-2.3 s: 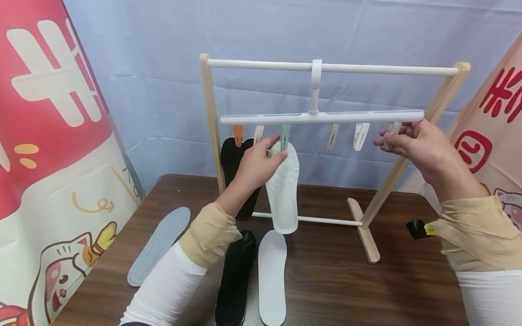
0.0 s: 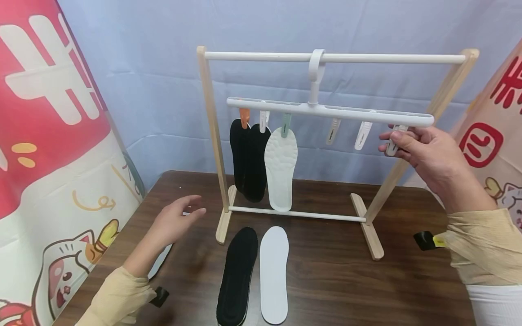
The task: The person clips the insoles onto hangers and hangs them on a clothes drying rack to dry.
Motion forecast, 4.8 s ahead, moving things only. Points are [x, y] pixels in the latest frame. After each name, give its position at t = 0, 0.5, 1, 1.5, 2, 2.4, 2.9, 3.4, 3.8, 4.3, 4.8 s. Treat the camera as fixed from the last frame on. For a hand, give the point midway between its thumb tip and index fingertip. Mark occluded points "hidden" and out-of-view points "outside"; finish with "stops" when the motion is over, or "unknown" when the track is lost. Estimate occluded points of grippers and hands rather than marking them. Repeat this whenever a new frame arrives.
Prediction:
light blue insole: [162, 257] [162, 257] [166, 241] [166, 241] [164, 244] [166, 243] [165, 243] [165, 246] [165, 245] [167, 244] [173, 243]
left hand: [210, 203] [195, 211] [184, 220] [175, 223] [170, 227] [170, 228] [167, 236] [165, 245] [163, 243] [164, 241] [173, 238]

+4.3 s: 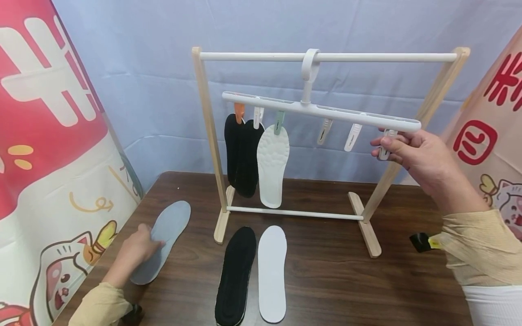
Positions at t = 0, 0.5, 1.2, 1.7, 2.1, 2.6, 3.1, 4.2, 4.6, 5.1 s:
light blue insole: [163, 241] [168, 241] [182, 243] [195, 245] [206, 245] [216, 245] [224, 243] [240, 233] [241, 231] [244, 230]
left hand: [161, 237] [170, 235] [186, 239] [200, 244] [209, 245] [218, 245] [227, 244] [243, 234] [244, 231] [247, 230]
right hand: [384, 139] [382, 140] [382, 140] [381, 143] [381, 142] [380, 145] [378, 146] stops

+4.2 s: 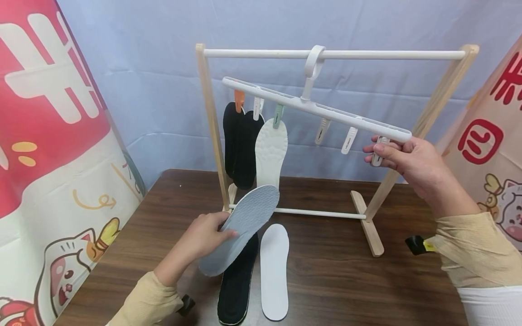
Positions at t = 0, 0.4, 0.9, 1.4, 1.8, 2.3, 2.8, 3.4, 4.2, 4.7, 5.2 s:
light blue insole: [240, 229] [241, 227] [244, 227] [255, 223] [263, 216] [276, 210] [289, 207] [302, 203] [316, 204] [324, 203] [330, 203]
left hand: [243, 230] [244, 227] [247, 226] [259, 224] [264, 220] [275, 215] [287, 212] [300, 209] [314, 208] [321, 206] [326, 206]

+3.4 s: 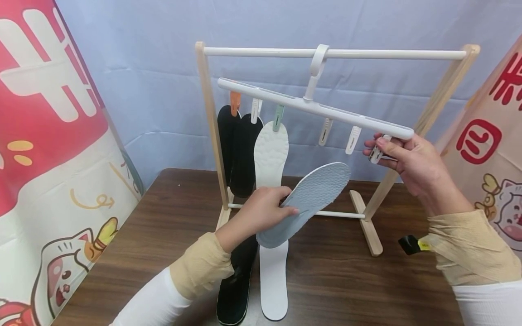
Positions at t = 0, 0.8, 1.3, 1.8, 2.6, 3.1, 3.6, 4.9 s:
light blue insole: [303, 204] [317, 205] [325, 203] [330, 203] [338, 203] [345, 202] [348, 203] [356, 195]
left hand: [301, 209] [315, 208] [322, 206] [327, 207] [336, 207] [342, 205] [345, 206] [330, 208]

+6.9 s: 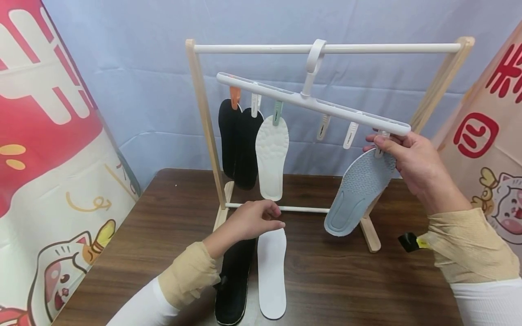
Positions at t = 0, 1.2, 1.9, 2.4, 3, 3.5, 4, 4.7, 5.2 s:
white clip hanger: [310, 101] [309, 101] [309, 101] [309, 101] [309, 100] [311, 102] [313, 102] [322, 102] [320, 102]
light blue insole: [360, 190] [361, 190] [361, 191] [363, 191] [365, 192] [364, 187] [365, 184] [374, 175] [378, 177]
left hand: [287, 220] [252, 240] [236, 248] [234, 255] [233, 265] [232, 267] [232, 264] [233, 263] [234, 260]
right hand: [378, 137] [380, 136] [379, 138] [379, 137] [380, 138] [385, 134] [388, 131] [394, 136] [407, 133]

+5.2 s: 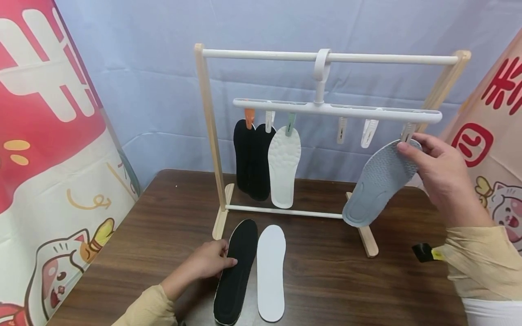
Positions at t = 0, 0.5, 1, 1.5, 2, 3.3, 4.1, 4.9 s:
light blue insole: [380, 182] [366, 185] stops
black insole: [236, 271] [233, 266] [236, 267] [233, 261] [236, 262] [249, 264] [276, 252] [316, 222]
left hand: [238, 261] [236, 256] [238, 256] [236, 250] [239, 250] [253, 253] [278, 242] [314, 215]
right hand: [407, 141] [431, 132] [417, 134] [392, 141] [384, 140] [365, 124] stops

